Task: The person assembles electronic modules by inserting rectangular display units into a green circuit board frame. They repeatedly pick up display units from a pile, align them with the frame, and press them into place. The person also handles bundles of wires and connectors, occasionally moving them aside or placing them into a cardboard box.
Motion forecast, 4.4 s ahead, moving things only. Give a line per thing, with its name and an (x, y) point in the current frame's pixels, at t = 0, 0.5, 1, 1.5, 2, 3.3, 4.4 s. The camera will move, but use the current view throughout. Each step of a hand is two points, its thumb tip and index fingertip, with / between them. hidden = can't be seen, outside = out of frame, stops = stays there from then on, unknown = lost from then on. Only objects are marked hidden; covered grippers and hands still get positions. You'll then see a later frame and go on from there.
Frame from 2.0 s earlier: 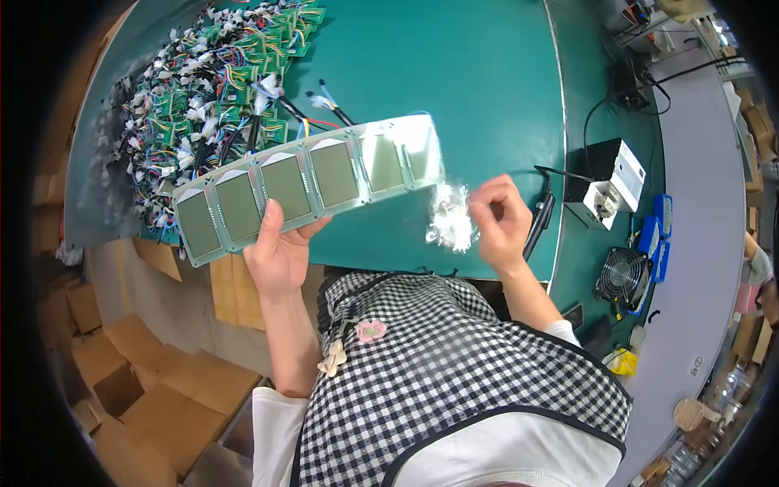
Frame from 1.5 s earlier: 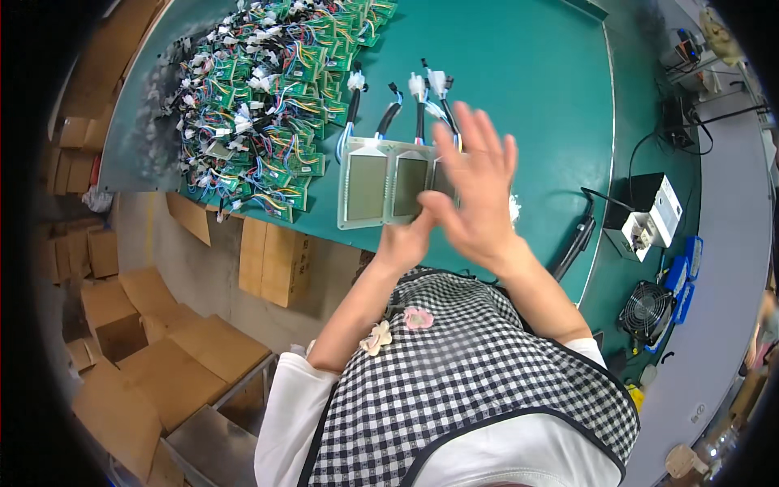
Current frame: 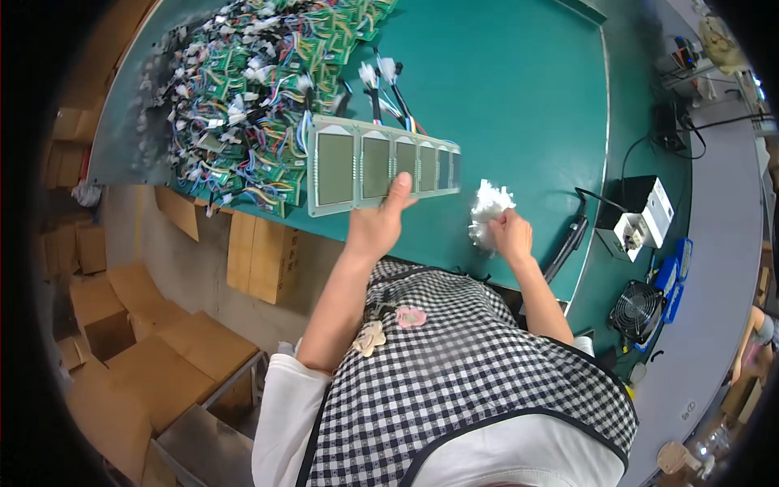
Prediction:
green circuit board strip with six displays: (387, 164) (480, 155) (408, 185) (382, 171) (354, 161) (334, 153) (315, 28)
left hand: (404, 173)/(403, 154) (405, 159)/(356, 109) (354, 209)/(354, 188) (343, 198)/(339, 176) (337, 187)/(326, 174) (338, 157)/(323, 144) (319, 25)/(318, 21)
right hand: (494, 226)/(504, 221) (541, 190)/(529, 159) (483, 165)/(477, 146) (442, 141)/(452, 121) (434, 114)/(430, 97) (379, 126)/(369, 100) (332, 17)/outside

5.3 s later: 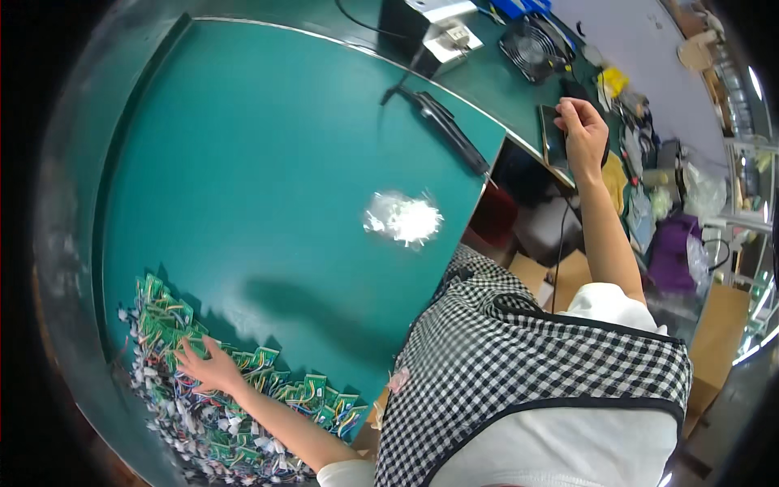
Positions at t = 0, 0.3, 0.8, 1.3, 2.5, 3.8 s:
clump of peeled white protective films: (404, 219) (404, 219) (351, 212) (392, 137) (435, 47) (435, 47)
white foam packing sheet: hidden hidden (575, 255) (575, 255) (575, 255) (570, 283)
left hand: (203, 337)/(182, 337) (406, 254)/(369, 215) (376, 227)/(367, 202) (397, 150)/(375, 131) (505, 226)/(508, 200) (588, 201)/(588, 187)
right hand: (566, 100)/(559, 102) (534, 197)/(531, 200) (562, 219)/(560, 217) (552, 256)/(543, 264) (522, 247)/(518, 251) (540, 276)/(542, 267)

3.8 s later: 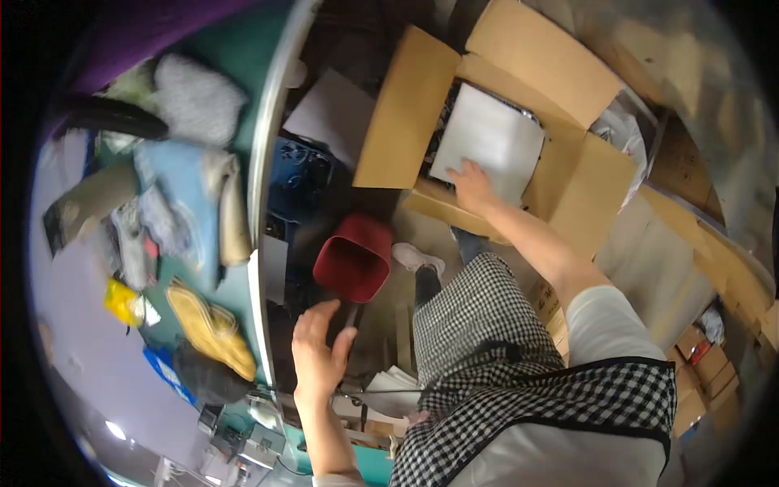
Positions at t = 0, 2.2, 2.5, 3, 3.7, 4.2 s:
white foam packing sheet: (489, 144) (314, 113) (344, 82) stops
bundle of wired boards with white connectors: hidden (469, 153) (469, 153) (454, 158) (455, 164) (464, 162)
left hand: (352, 329)/(335, 306) (309, 153)/(300, 153) (368, 160)/(366, 159) (432, 143)/(434, 157) (440, 148)/(446, 167) (456, 151)/(453, 156)
right hand: (460, 185)/(452, 169) (495, 199)/(495, 196) (496, 171)/(501, 174) (464, 127)/(470, 139) (456, 145)/(461, 148) (468, 147)/(469, 150)

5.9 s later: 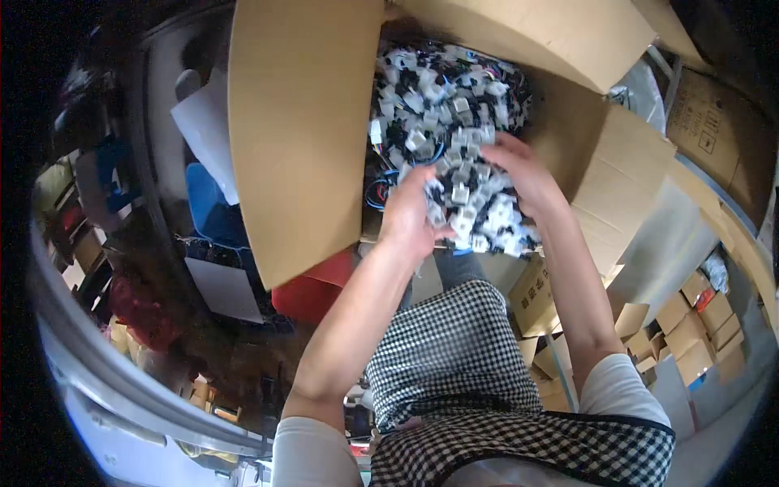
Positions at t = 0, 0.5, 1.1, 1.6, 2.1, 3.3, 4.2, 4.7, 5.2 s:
bundle of wired boards with white connectors: (465, 177) (562, 296) (510, 288) (470, 444) (351, 483) (320, 380) stops
green circuit board strip with six displays: hidden hidden hidden hidden hidden hidden (345, 110) (413, 338) (381, 440)
left hand: (432, 167)/(446, 169) (564, 389)/(574, 358) (554, 346)/(567, 310) (447, 481)/(455, 455) outside (359, 405)/(360, 406) (437, 238)/(433, 233) (410, 317)/(424, 283) (394, 440)/(378, 437)
right hand: (483, 151)/(480, 143) (651, 342)/(637, 294) (629, 297)/(609, 232) (505, 471)/(446, 459) outside (387, 287)/(385, 286) (363, 105)/(364, 105) (482, 410)/(483, 393) (363, 449)/(334, 422)

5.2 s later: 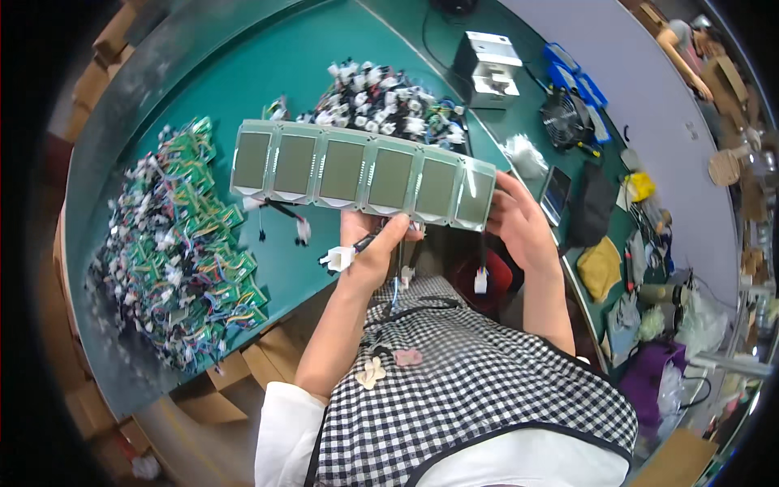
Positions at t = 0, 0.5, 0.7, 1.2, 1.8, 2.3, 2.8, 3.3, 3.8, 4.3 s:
bundle of wired boards with white connectors: (383, 103) (383, 103) (383, 103) (362, 128) (368, 78) (369, 112) stops
green circuit board strip with six displays: (363, 174) (337, 221) (351, 228) (325, 228) (350, 134) (334, 214) (322, 246) (329, 270) (330, 273) (337, 283)
left hand: (405, 216)/(393, 182) (325, 238)/(351, 215) (368, 238)/(369, 217) (323, 228)/(331, 212) (345, 128)/(359, 126) (383, 223)/(377, 206) (364, 248)/(359, 239) (371, 272)/(364, 258) (360, 274)/(352, 261) (368, 279)/(363, 269)
right hand: (511, 206)/(490, 175) (426, 180)/(402, 172) (426, 190)/(405, 184) (399, 159)/(408, 156) (397, 105)/(394, 105) (399, 188)/(379, 164) (381, 247)/(391, 217) (383, 251)/(385, 235) (377, 238)/(372, 221) (385, 254)/(385, 239)

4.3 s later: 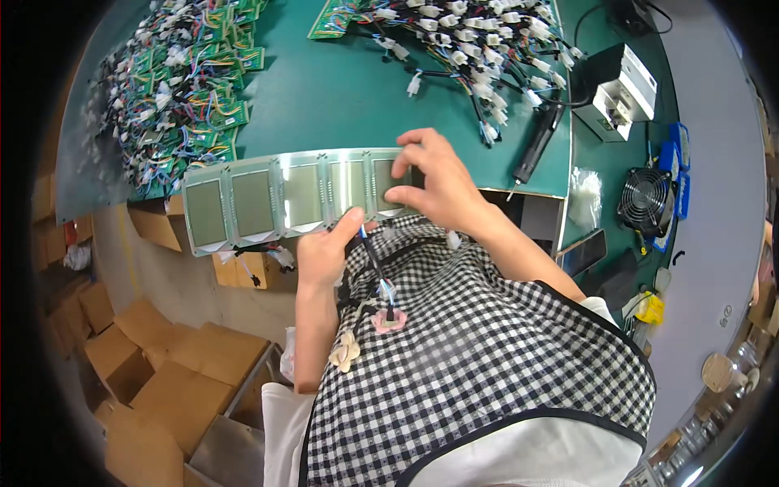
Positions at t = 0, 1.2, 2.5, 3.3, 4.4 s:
green circuit board strip with six displays: (319, 192) (323, 172) (342, 167) (339, 169) (346, 164)
left hand: (356, 209)/(358, 194) (349, 185)/(353, 173) (402, 199)/(403, 183) (394, 200)/(395, 184) (403, 208)/(399, 183)
right hand: (393, 194)/(405, 177) (413, 200)/(439, 172) (384, 183)/(395, 163) (392, 154)/(387, 120) (393, 166)/(380, 143)

